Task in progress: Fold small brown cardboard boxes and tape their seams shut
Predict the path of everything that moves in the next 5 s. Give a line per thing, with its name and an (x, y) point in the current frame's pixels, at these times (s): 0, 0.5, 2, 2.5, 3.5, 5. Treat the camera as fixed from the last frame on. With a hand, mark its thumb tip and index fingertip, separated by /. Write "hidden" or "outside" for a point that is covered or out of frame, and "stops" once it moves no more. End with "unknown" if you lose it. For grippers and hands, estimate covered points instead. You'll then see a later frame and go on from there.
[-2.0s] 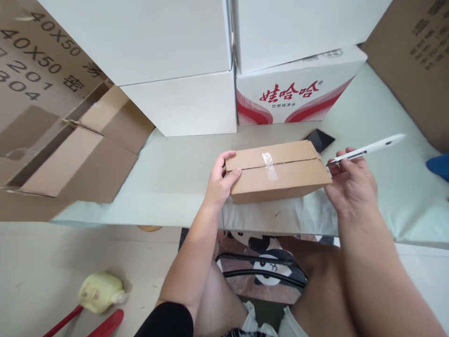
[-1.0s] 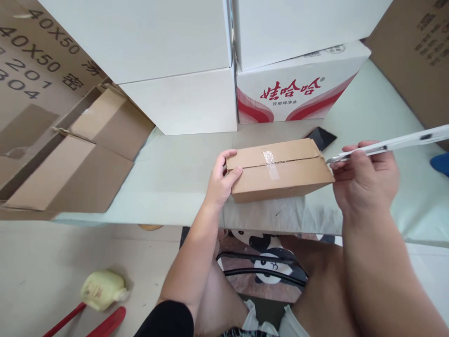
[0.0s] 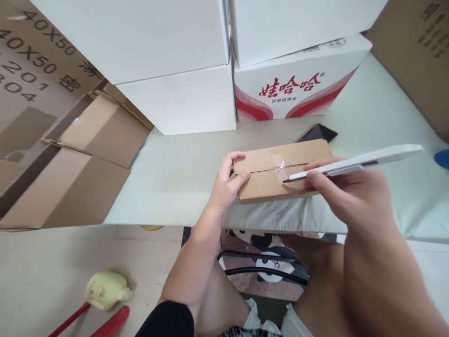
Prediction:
white craft knife: (354, 164) (351, 166) (357, 166) (357, 166) (364, 164) (406, 144)
right hand: (307, 172)/(303, 175) (304, 172)/(300, 173) (312, 170)/(304, 172) (311, 169)/(305, 172) (317, 169)/(309, 170) (362, 157)/(377, 144)

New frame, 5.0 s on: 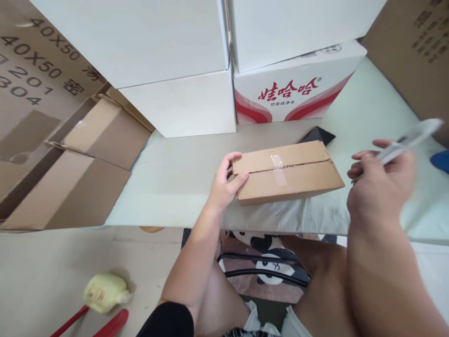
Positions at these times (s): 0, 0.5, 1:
small brown cardboard box: (286, 172) (279, 173) (274, 172)
left hand: (249, 172)/(241, 157) (235, 162)/(229, 159) (208, 157)/(215, 168)
right hand: (358, 159)/(373, 147) (316, 176)/(313, 173) (332, 162)/(321, 157)

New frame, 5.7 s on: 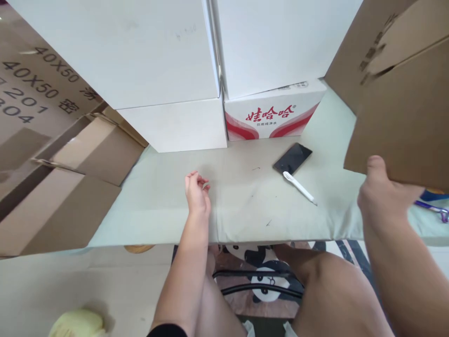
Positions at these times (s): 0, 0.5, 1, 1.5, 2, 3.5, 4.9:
small brown cardboard box: (403, 108) (334, 99) stops
small brown cardboard box with torn patch: (49, 208) (49, 208) (49, 208) (46, 221) (141, 193) (252, 177) (251, 177)
left hand: (199, 172)/(195, 176) (196, 172)/(200, 177) (124, 194)/(129, 206) outside/(3, 286) outside (218, 192)/(218, 166) (215, 189)/(221, 171)
right hand: (368, 156)/(404, 149) (317, 122)/(327, 129) (261, 164)/(267, 166) (45, 219)/(26, 205) (149, 205)/(152, 202) (280, 176)/(269, 159) unknown

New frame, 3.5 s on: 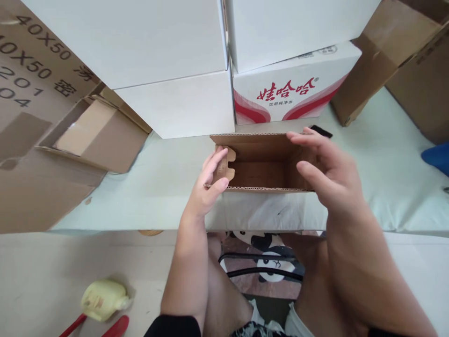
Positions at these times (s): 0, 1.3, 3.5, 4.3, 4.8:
small brown cardboard box with torn patch: (265, 163) (263, 163) (259, 188) (258, 178) (261, 179)
left hand: (228, 179)/(227, 151) (224, 176)/(230, 156) (207, 155)/(218, 163) (235, 175)/(232, 169) (235, 178)/(234, 172)

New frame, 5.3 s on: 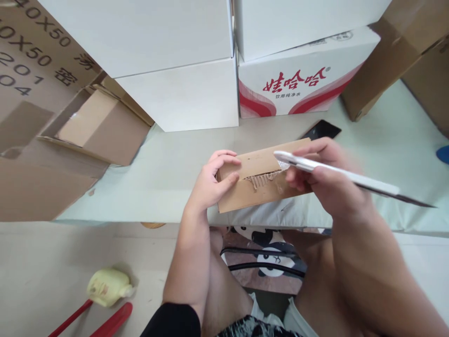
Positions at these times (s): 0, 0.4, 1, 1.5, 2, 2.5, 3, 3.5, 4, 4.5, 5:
white craft knife: (351, 178) (325, 180) (313, 178) (315, 177) (316, 178) (316, 177) (310, 179) (309, 178) (309, 178) (310, 177) (316, 176)
right hand: (304, 165)/(292, 158) (275, 171)/(273, 171) (271, 173)/(273, 178) (274, 171)/(277, 178) (274, 171)/(278, 177) (275, 171)/(278, 178) (269, 174)/(272, 178) (267, 173)/(270, 177) (268, 173)/(270, 177) (269, 173)/(272, 178) (273, 176)/(275, 183)

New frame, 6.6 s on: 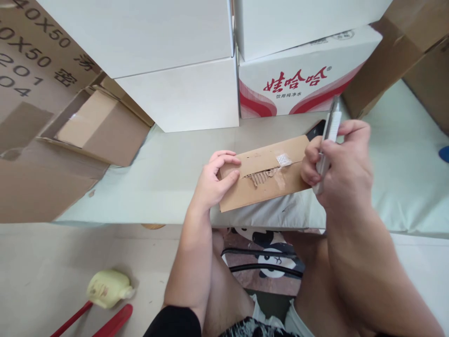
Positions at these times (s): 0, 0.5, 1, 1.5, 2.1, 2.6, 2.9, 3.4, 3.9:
white craft knife: (329, 145) (368, 163) (369, 175) (361, 162) (353, 157) (359, 155) (358, 154) (342, 156) (334, 157)
left hand: (239, 172)/(239, 166) (245, 188)/(245, 168) (243, 185)/(246, 168) (242, 185)/(247, 170) (240, 184)/(247, 169) (254, 190)/(268, 181) (257, 188)/(268, 177) (268, 195)/(275, 180) (267, 195)/(275, 180)
right hand: (321, 133)/(332, 133) (331, 140)/(308, 144) (309, 158)/(309, 161) (295, 158)/(299, 166) (292, 157)/(299, 171) (303, 150)/(301, 164) (302, 149)/(300, 164) (288, 154)/(293, 173) (286, 155)/(293, 176)

